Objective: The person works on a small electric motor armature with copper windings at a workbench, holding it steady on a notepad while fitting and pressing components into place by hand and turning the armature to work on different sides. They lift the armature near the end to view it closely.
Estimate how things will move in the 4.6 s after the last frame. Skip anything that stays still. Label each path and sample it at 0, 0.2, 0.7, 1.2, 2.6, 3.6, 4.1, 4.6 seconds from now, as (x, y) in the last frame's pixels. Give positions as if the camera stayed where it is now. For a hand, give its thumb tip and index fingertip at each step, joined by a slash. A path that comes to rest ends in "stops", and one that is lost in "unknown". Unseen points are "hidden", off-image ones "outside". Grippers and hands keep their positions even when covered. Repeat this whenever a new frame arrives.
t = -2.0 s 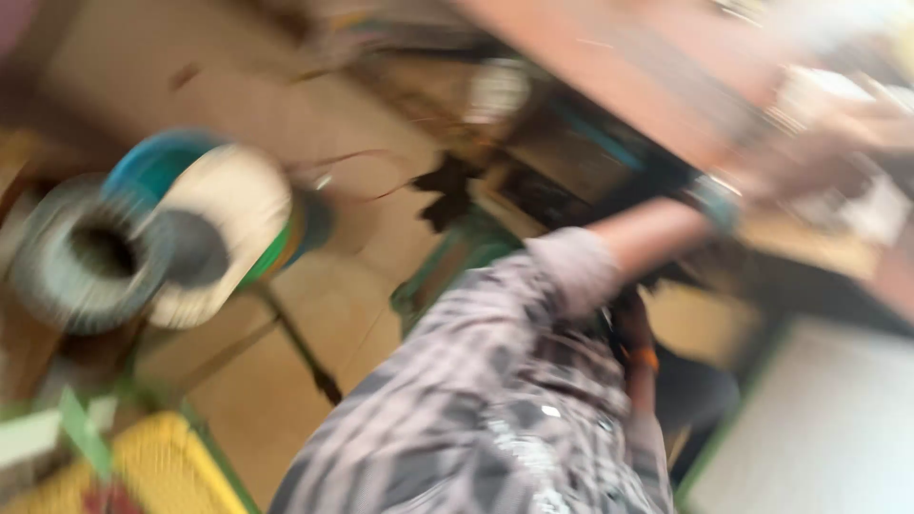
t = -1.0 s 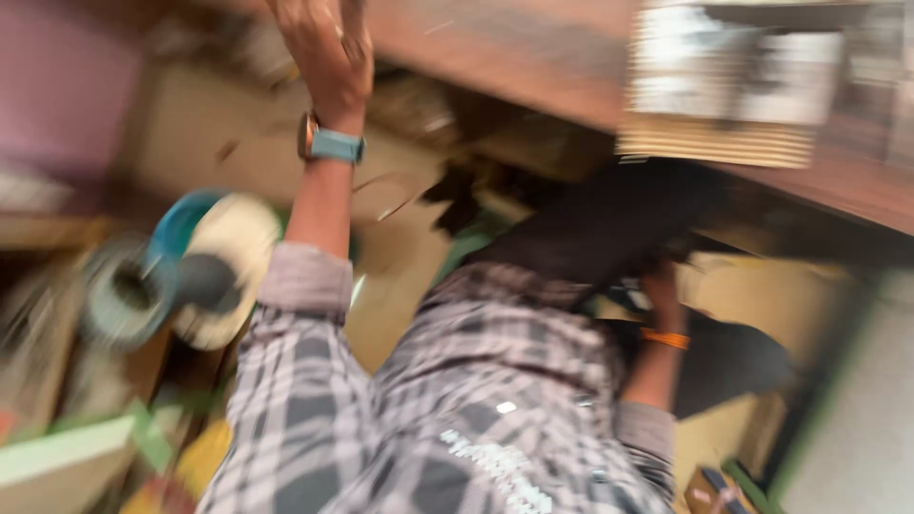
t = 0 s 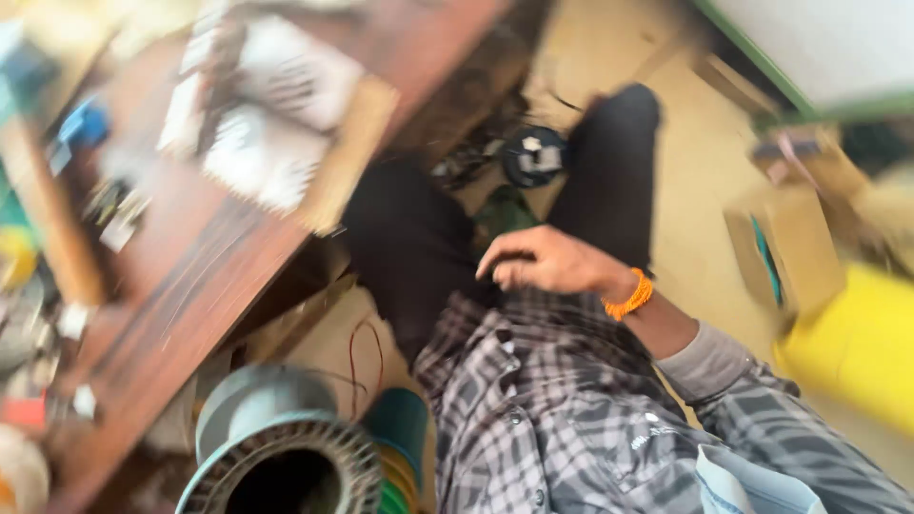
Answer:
empty grey plastic spool: (271, 450) (454, 252) (736, 242) (596, 154) stops
motor armature with copper windings: (221, 74) (221, 74) (221, 74) (221, 74) (221, 74) (221, 74) (246, 56) (278, 61)
left hand: (246, 469)/(201, 459) (460, 351)/(429, 291) (579, 300)/(619, 283) (437, 327)/(441, 303) (368, 360)/(364, 347) (202, 176)/(124, 142) (269, 99)/(197, 55) (290, 101)/(242, 51)
right hand: (504, 272)/(489, 266) (683, 349)/(621, 280) (771, 210)/(786, 208) (628, 172)/(610, 171) (546, 290)/(541, 286) (595, 109)/(586, 99) (305, 85)/(296, 55) (363, 66)/(372, 78)

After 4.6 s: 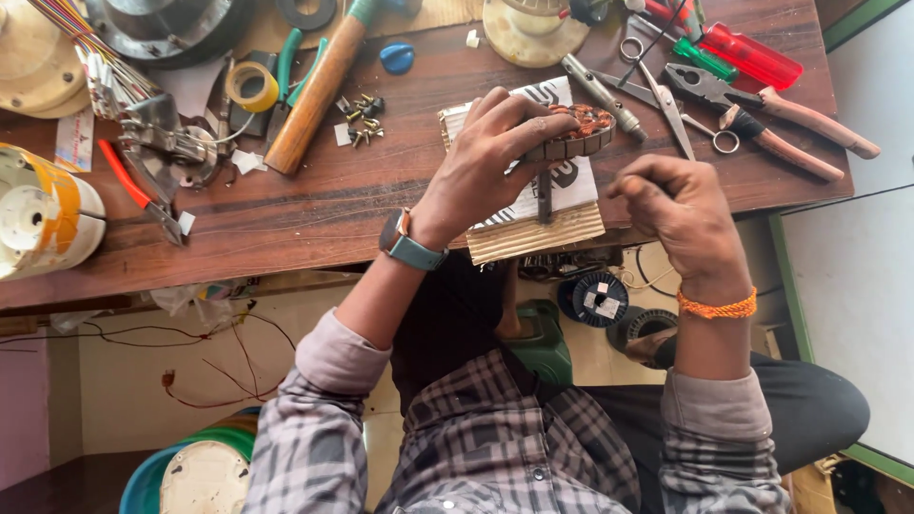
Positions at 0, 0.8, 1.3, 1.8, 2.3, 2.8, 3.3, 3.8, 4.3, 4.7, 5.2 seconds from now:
motor armature with copper windings: (566, 134) (561, 137) (576, 124) (580, 125) (594, 124) (566, 128) (573, 132) (582, 130) (572, 137) (570, 129) (581, 132)
left hand: (554, 163)/(570, 119) (549, 116)/(531, 78) (567, 129)/(549, 49) (573, 125)/(564, 57) (594, 116)/(605, 98) (584, 164)/(580, 109) (575, 168)/(566, 127) (580, 167)/(571, 122) (565, 121)/(539, 73) (560, 145)/(541, 74) (587, 166)/(582, 121)
right hand: (624, 184)/(615, 192) (590, 95)/(571, 88) (625, 137)/(624, 122) (601, 171)/(593, 169) (605, 184)/(590, 180) (591, 207)/(584, 196) (662, 130)/(664, 123) (605, 71)/(605, 62) (559, 57)/(565, 44) (581, 176)/(587, 169) (618, 169)/(621, 164)

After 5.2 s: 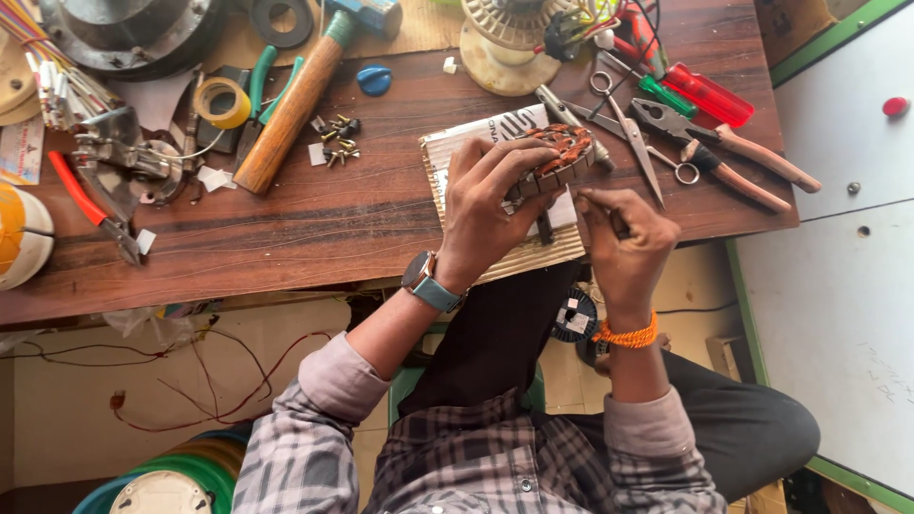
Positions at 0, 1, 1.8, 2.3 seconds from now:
left hand: (556, 194)/(550, 151) (538, 167)/(502, 65) (508, 180)/(487, 106) (551, 193)/(552, 156)
right hand: (585, 197)/(588, 192) (553, 125)/(569, 121) (535, 218)/(542, 220) (718, 216)/(715, 217)

